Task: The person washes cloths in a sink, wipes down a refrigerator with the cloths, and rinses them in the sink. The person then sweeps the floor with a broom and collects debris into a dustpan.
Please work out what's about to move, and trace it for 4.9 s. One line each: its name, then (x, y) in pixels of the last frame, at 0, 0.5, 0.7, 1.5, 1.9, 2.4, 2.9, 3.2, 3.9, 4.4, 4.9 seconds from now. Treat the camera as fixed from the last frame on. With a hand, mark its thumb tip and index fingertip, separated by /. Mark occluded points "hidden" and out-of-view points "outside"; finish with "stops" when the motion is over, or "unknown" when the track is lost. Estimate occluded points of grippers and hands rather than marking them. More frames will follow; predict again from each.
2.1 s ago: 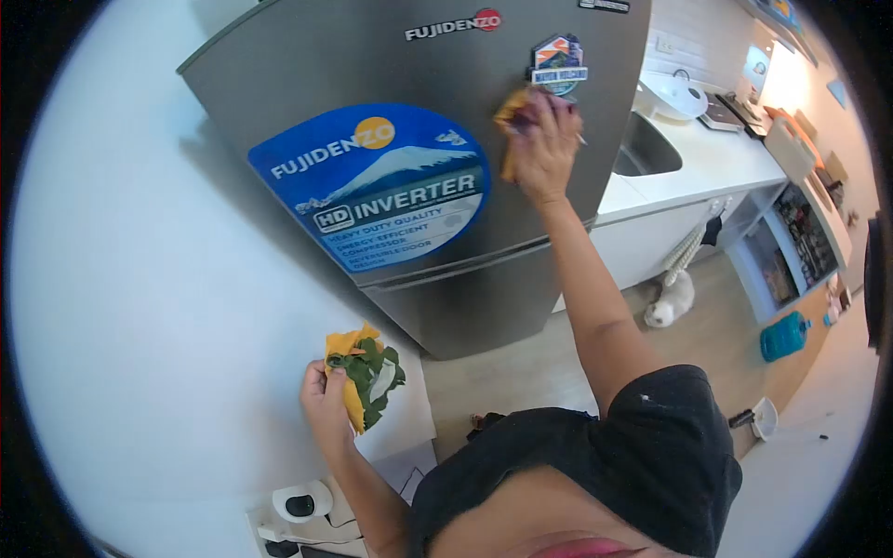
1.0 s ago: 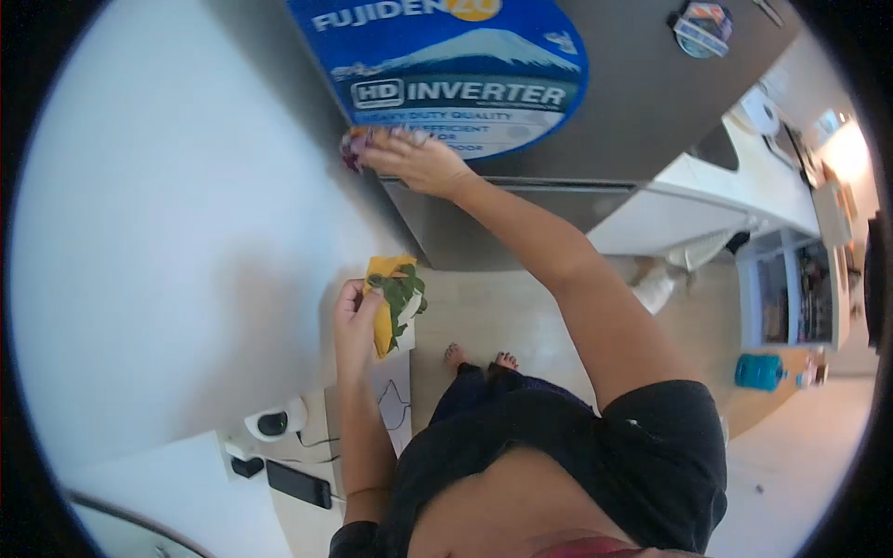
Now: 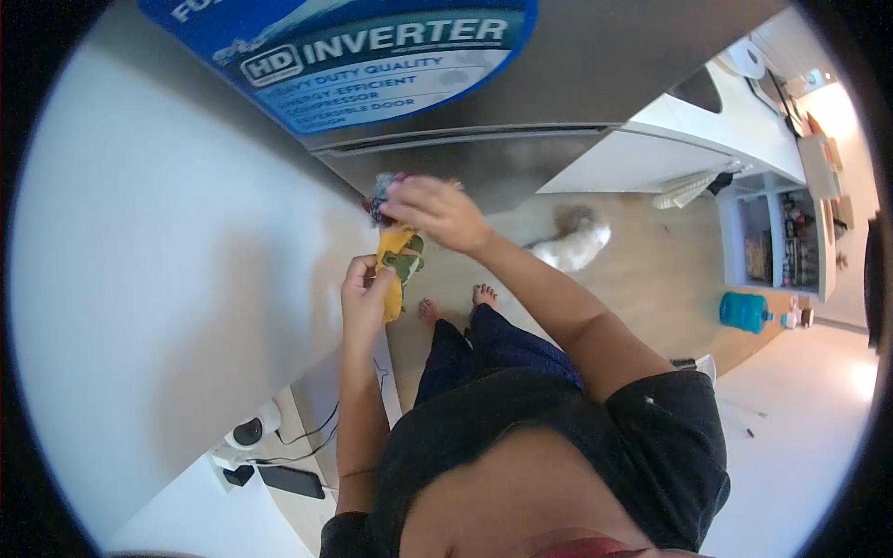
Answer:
yellow and purple patterned cloth: (391, 198) (309, 182) (336, 164) (364, 167) (406, 168) (493, 174) (473, 186) (566, 152) (477, 184) (386, 170) (508, 209)
yellow and green cloth: (399, 268) (366, 310) (375, 298) (429, 271) (396, 279) (397, 304) (424, 282) (460, 263) (434, 254) (414, 224) (437, 265)
left hand: (388, 267)/(385, 262) (353, 307)/(353, 304) (364, 299)/(364, 296) (420, 267)/(419, 266) (386, 278)/(387, 277) (388, 302)/(390, 303) (418, 281)/(419, 281) (450, 262)/(451, 262) (428, 250)/(428, 251) (411, 223)/(411, 223) (433, 265)/(431, 264)
right hand: (414, 211)/(394, 199) (335, 192)/(313, 188) (362, 178)/(342, 168) (407, 169)/(376, 163) (435, 172)/(404, 165) (508, 194)/(491, 186) (480, 202)/(458, 198) (572, 157)/(563, 149) (465, 185)/(491, 181) (395, 179)/(386, 171) (498, 209)/(513, 206)

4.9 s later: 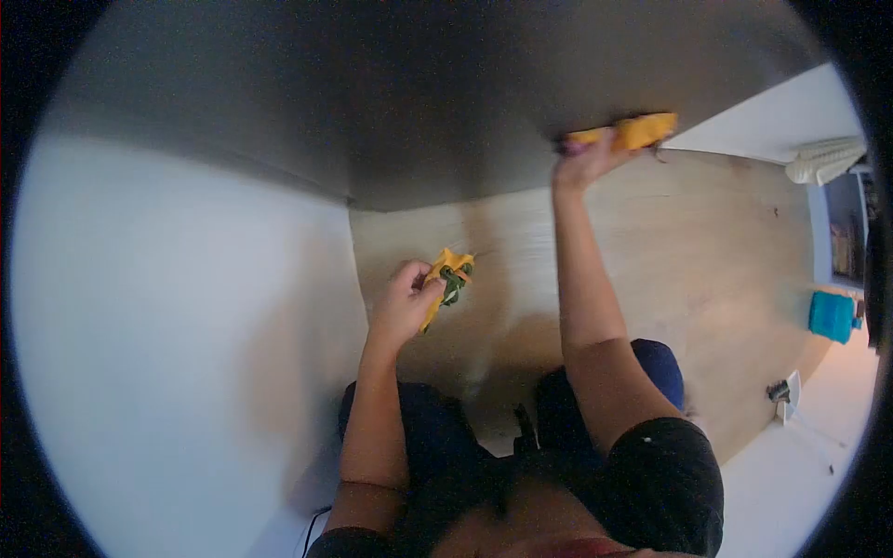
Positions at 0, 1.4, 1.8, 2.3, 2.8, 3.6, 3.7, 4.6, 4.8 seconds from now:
yellow and purple patterned cloth: (624, 134) (449, 175) (522, 121) (485, 166) (699, 131) (747, 280) (826, 308) hidden hidden
yellow and green cloth: (449, 280) (387, 234) (399, 229) (403, 222) (410, 214) (707, 344) hidden hidden hidden
left hand: (440, 283)/(434, 279) (375, 246)/(373, 240) (381, 235)/(379, 233) (386, 225)/(384, 219) (398, 213)/(390, 201) (762, 372)/(738, 356) unknown
right hand: (605, 130)/(631, 129) (460, 173)/(473, 179) (510, 128)/(515, 106) (493, 188)/(473, 174) (700, 142)/(699, 130) (763, 269)/(759, 258) (840, 303)/(833, 287) unknown

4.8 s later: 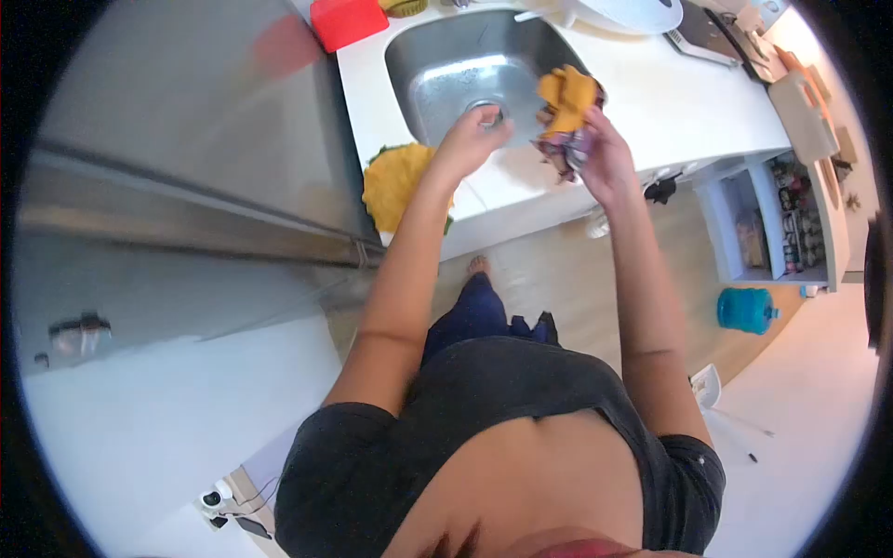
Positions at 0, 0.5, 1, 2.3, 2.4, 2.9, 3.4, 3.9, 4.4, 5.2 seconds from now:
yellow and purple patterned cloth: (567, 117) (461, 59) (455, 63) (462, 66) (462, 74) (453, 72) (433, 65) (411, 33) (423, 49) (465, 73)
left hand: (508, 128)/(494, 112) (451, 41)/(451, 44) (433, 42)/(434, 47) (467, 55)/(460, 51) (461, 54)/(454, 42) (454, 40)/(439, 47) (430, 56)/(422, 48) (407, 22)/(397, 17) (421, 39)/(412, 34) (463, 67)/(459, 62)
right hand: (591, 112)/(573, 105) (470, 36)/(467, 38) outside (453, 7)/(446, 11) (454, 14)/(446, 19) (451, 18)/(443, 26) (466, 30)/(461, 38) (398, 84)/(390, 95) (577, 147)/(574, 147) (412, 30)/(413, 34)

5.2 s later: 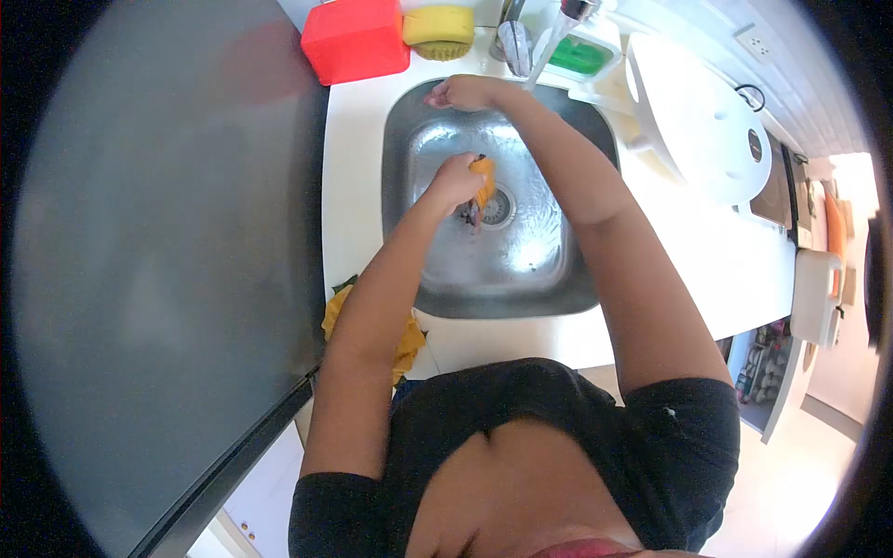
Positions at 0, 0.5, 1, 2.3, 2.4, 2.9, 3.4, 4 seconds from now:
yellow and purple patterned cloth: (480, 186) (512, 144) (506, 157) (517, 222) (517, 216) (505, 225) (492, 235) (368, 216)
left hand: (481, 181)/(480, 163) (519, 130)/(517, 122) (525, 153)/(505, 139) (554, 189)/(558, 198) (549, 171)/(552, 184) (543, 153)/(537, 163) (508, 182)/(504, 172) (370, 201)/(346, 185)
right hand: (435, 102)/(436, 102) (511, 89)/(507, 92) (519, 81)/(516, 102) (489, 224)/(489, 222) (487, 206)/(486, 199) (477, 200)/(482, 184) (465, 267)/(481, 246) (481, 259)/(485, 251)

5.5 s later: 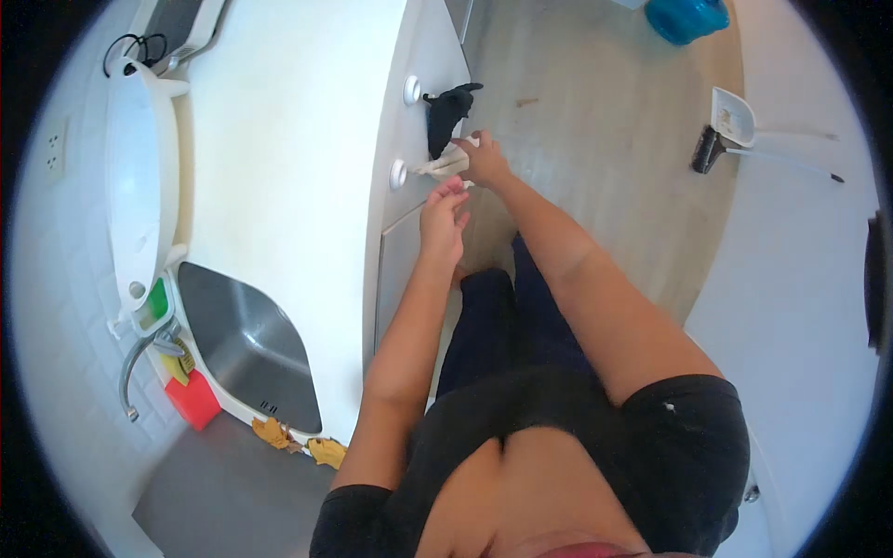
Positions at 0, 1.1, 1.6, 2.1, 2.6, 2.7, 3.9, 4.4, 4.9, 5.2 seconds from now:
white hand towel: (449, 165) (452, 189) (466, 154) stops
broom with white handle and black head: (760, 155) (760, 155) (760, 155) (760, 155) (760, 155) (760, 155) (757, 194) (699, 187) (662, 267) (637, 315)
white long-handled dustpan: (733, 117) (733, 117) (733, 117) (733, 117) (733, 117) (733, 117) (733, 121) (738, 141) (697, 248) (675, 309)
left hand: (458, 194)/(457, 180) (445, 172)/(471, 167) (549, 182)/(535, 186) (706, 135)/(702, 108) (779, 106)/(773, 97) (795, 113)/(789, 107) (827, 137)/(825, 136) (840, 174)/(839, 170) (806, 289)/(804, 284) (772, 357)/(771, 352)
right hand: (462, 167)/(458, 149) (466, 163)/(463, 168) (570, 194)/(572, 181) (732, 160)/(736, 141) (807, 146)/(807, 137) (812, 160)/(810, 155) (811, 212)/(807, 213) (757, 157)/(751, 167) (735, 263)/(724, 263) (704, 322)/(696, 319)

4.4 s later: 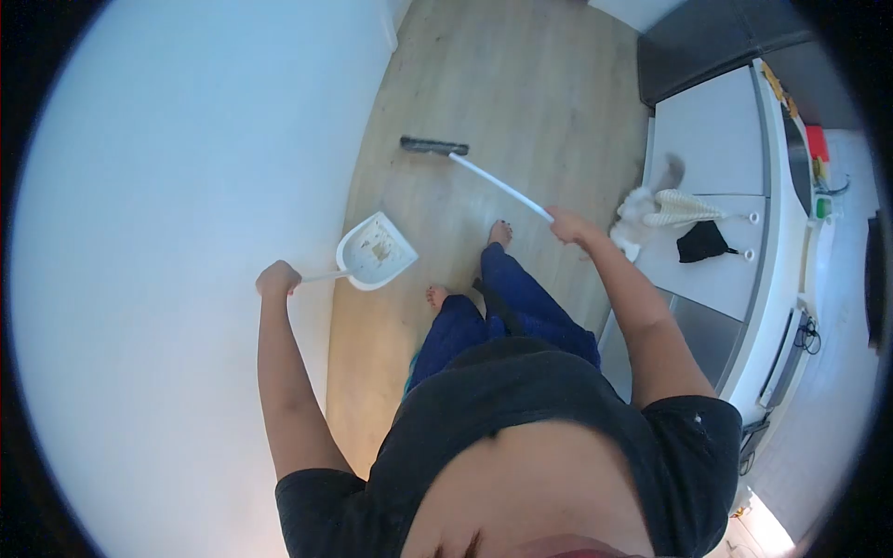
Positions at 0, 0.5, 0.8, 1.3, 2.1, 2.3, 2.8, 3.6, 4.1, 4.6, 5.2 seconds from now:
broom with white handle and black head: (495, 183) (531, 103) (536, 60) (550, 8) (575, 7) (561, 30) (571, 5) (568, 8) outside (486, 1) (508, 13)
white long-handled dustpan: (375, 252) (428, 123) (445, 61) (467, 26) (474, 31) (473, 33) (471, 28) (466, 32) (463, 35) (465, 33) (462, 41)
left hand: (288, 282)/(289, 287) (371, 81)/(367, 88) outside/(406, 5) outside outside outside outside outside outside outside outside
right hand: (554, 225)/(545, 212) (558, 113)/(558, 113) (547, 57)/(548, 60) outside (580, 3)/(583, 2) (574, 20)/(578, 15) outside outside outside outside outside

